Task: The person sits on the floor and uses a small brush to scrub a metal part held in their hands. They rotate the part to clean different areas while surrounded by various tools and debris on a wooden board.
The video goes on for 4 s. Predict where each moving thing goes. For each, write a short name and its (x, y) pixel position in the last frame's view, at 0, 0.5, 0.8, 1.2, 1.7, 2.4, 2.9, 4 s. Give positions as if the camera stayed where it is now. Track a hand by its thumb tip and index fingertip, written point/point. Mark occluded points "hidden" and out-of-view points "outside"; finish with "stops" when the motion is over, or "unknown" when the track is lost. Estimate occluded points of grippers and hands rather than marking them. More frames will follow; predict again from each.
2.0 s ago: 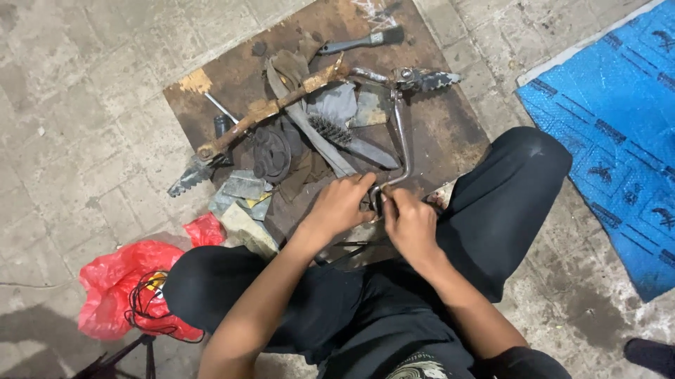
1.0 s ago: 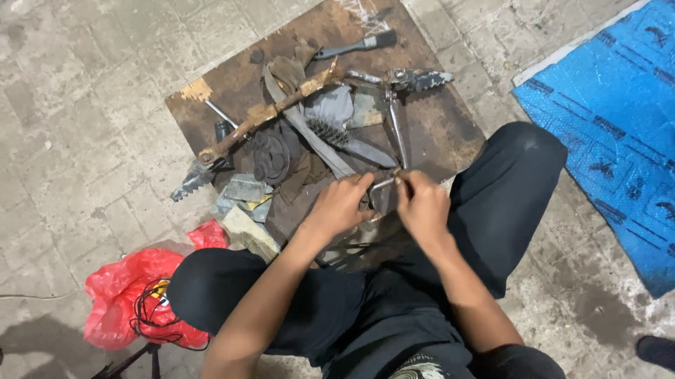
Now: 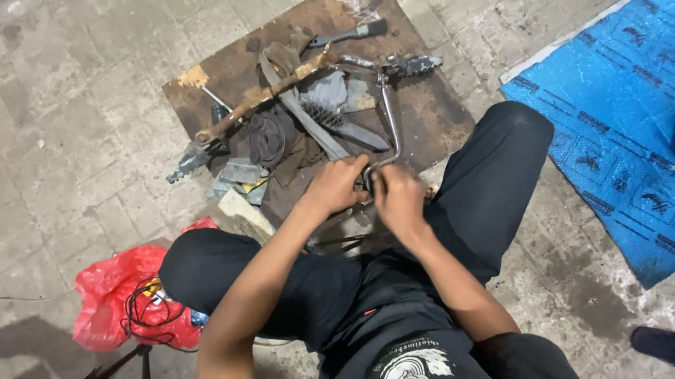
small piece of sandpaper: (376, 175) (393, 162) (386, 166) (377, 172) (383, 164) (376, 170) (378, 167) (389, 157)
right hand: (378, 179)/(377, 175) (393, 167)/(393, 164) (387, 170)/(387, 168) (378, 174)/(377, 172) (384, 171)/(385, 169) (379, 172)/(379, 172) (381, 169)/(379, 168) (392, 163)/(392, 162)

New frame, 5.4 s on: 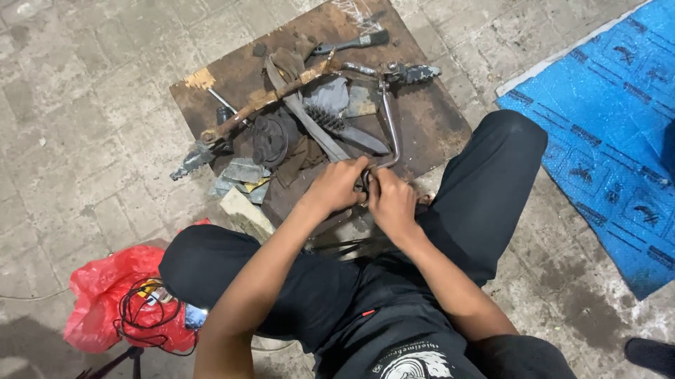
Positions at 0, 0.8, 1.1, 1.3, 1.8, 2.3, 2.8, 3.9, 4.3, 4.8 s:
long grey cloth strip: (315, 132) (314, 134) (314, 133) (315, 132) (313, 132) (314, 127) (310, 126) (305, 124) (304, 124) (314, 128)
small piece of sandpaper: (371, 176) (370, 180) (366, 182) (374, 175) (362, 183) (374, 180) (377, 160) (369, 142) (357, 155) (420, 146)
left hand: (361, 198)/(360, 172) (360, 197)/(357, 173) (360, 199)/(357, 173) (361, 198)/(358, 173) (359, 199)/(355, 173) (358, 196)/(353, 176) (355, 169)/(361, 164) (329, 134)/(343, 132) (335, 136)/(341, 133) (360, 175)/(364, 167)
right hand: (374, 179)/(376, 183) (374, 185)/(372, 183) (367, 187)/(365, 187) (378, 178)/(376, 180) (369, 185)/(371, 193) (381, 181)/(375, 183) (389, 159)/(380, 158) (377, 144)/(372, 143) (360, 160)/(356, 159) (423, 148)/(418, 144)

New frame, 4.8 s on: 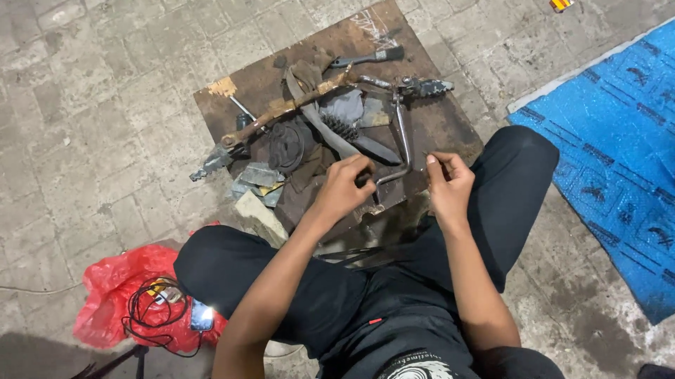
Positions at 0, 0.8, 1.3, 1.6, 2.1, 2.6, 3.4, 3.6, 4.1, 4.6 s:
long grey cloth strip: (328, 135) (332, 136) (336, 139) (337, 139) (342, 139) (332, 140) stops
small piece of sandpaper: (430, 157) (424, 160) (423, 160) (420, 161) (413, 166) (410, 170) (387, 183) (403, 172) (385, 184) (396, 175)
left hand: (371, 182)/(375, 174) (378, 182)/(384, 165) (384, 188)/(389, 178) (386, 182)/(387, 179) (402, 171)/(399, 180) (367, 189)/(367, 189) stops
right hand: (434, 158)/(429, 155) (429, 161)/(425, 158) (426, 162)/(422, 159) (425, 163)/(422, 161) (417, 167)/(417, 165) (413, 172)/(415, 169) (386, 185)/(389, 188) (404, 175)/(404, 176) (389, 190)/(385, 188) (398, 181)/(396, 180)

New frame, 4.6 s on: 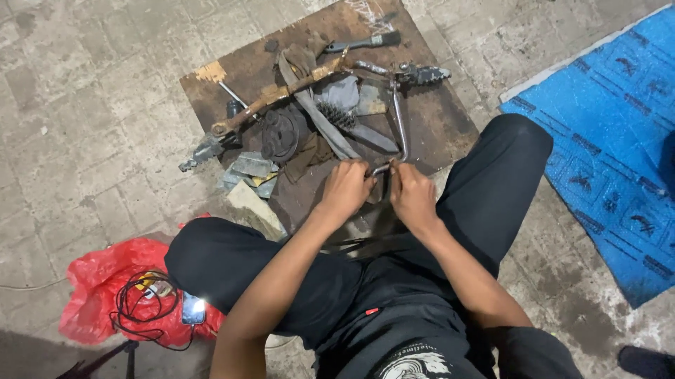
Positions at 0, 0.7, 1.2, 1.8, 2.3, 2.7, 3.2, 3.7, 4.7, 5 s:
right hand: (396, 169)/(393, 169) (388, 175)/(385, 175) (401, 171)/(398, 171) (404, 170)/(402, 171) (386, 179)/(385, 180) (392, 172)/(390, 174) (387, 179)/(384, 175) (396, 166)/(394, 168) stops

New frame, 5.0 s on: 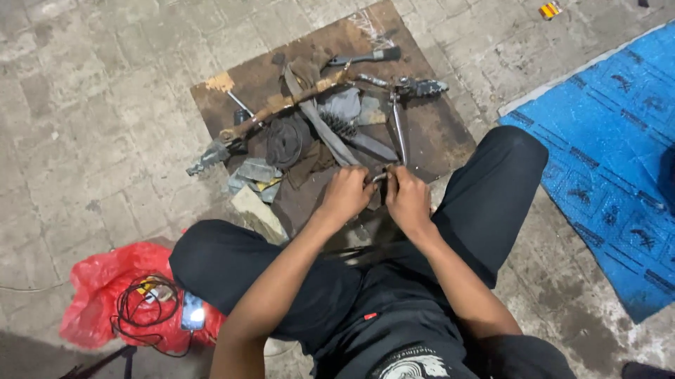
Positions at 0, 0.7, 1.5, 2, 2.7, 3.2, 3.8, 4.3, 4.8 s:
small piece of sandpaper: (389, 171) (383, 176) (386, 178) (390, 174) (369, 162) (373, 180) (398, 169) (388, 177) (386, 177)
left hand: (369, 184)/(364, 185) (367, 185)/(364, 186) (363, 181)/(362, 187) (356, 176)/(361, 173) (356, 169)/(357, 165) (352, 169)/(352, 167) (346, 167)/(350, 165) (357, 175)/(358, 166) (370, 183)/(373, 174)
right hand: (393, 175)/(390, 173) (385, 181)/(384, 179) (386, 183)/(386, 181) (391, 181)/(394, 184) (371, 167)/(369, 162) (374, 183)/(366, 186) (400, 169)/(399, 168) (387, 184)/(388, 175) (384, 186)/(386, 177)

